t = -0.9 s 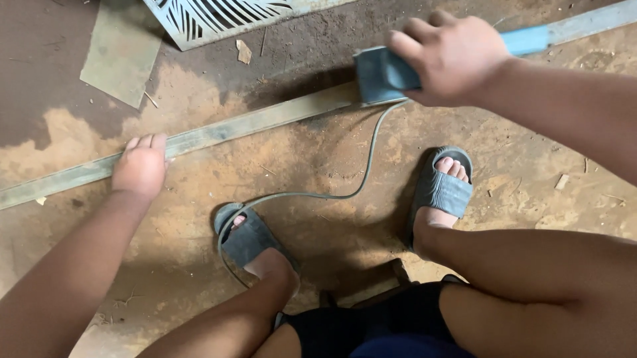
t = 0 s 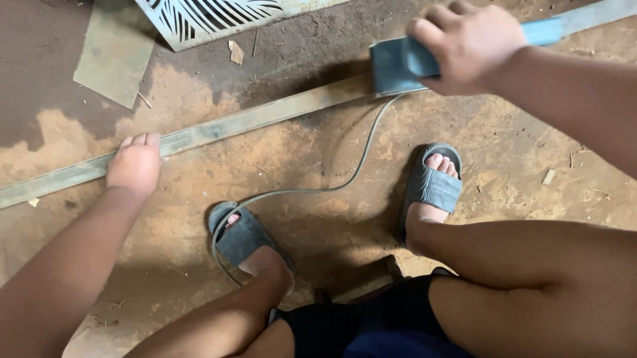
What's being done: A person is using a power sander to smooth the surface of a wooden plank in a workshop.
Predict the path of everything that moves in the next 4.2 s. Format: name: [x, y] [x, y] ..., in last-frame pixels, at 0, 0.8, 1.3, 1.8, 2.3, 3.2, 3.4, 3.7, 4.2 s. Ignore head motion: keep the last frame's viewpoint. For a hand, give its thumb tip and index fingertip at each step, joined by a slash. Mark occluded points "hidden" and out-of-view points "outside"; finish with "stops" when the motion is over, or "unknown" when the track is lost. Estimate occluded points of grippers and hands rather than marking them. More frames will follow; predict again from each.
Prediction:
blue corded power sander: [453, 54] [337, 75] [437, 58] [503, 39] [416, 60] [382, 76] [421, 68] [491, 52] [487, 48]
right hand: [419, 78]/[412, 30] [310, 101]/[288, 70] [405, 81]/[396, 39] [476, 54]/[473, 8] [381, 85]/[374, 40] [346, 104]/[329, 59] [387, 96]/[375, 50] [453, 72]/[453, 20] [451, 70]/[452, 18]

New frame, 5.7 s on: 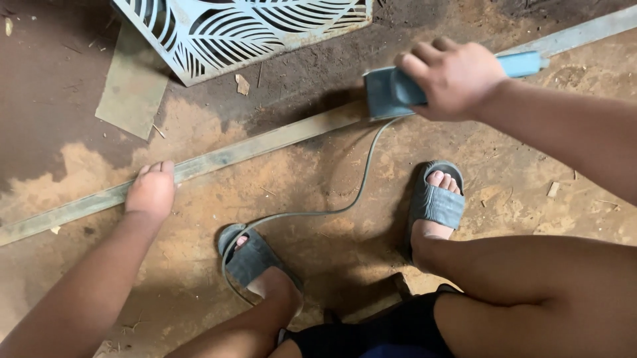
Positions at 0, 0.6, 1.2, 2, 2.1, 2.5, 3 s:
blue corded power sander: [442, 83] [494, 65] [413, 100] [420, 96] [434, 92] [507, 73] [572, 48]
left hand: [173, 188]/[167, 177] [174, 188]/[164, 176] [174, 187]/[166, 173] [175, 186]/[167, 173] [173, 186]/[166, 173] [184, 184]/[169, 170] [291, 156]/[274, 110]
right hand: [406, 103]/[403, 65] [463, 51]/[490, 26] [382, 106]/[405, 52] [389, 103]/[418, 42] [406, 99]/[444, 40] [481, 64]/[539, 19] [543, 28]/[589, 7]

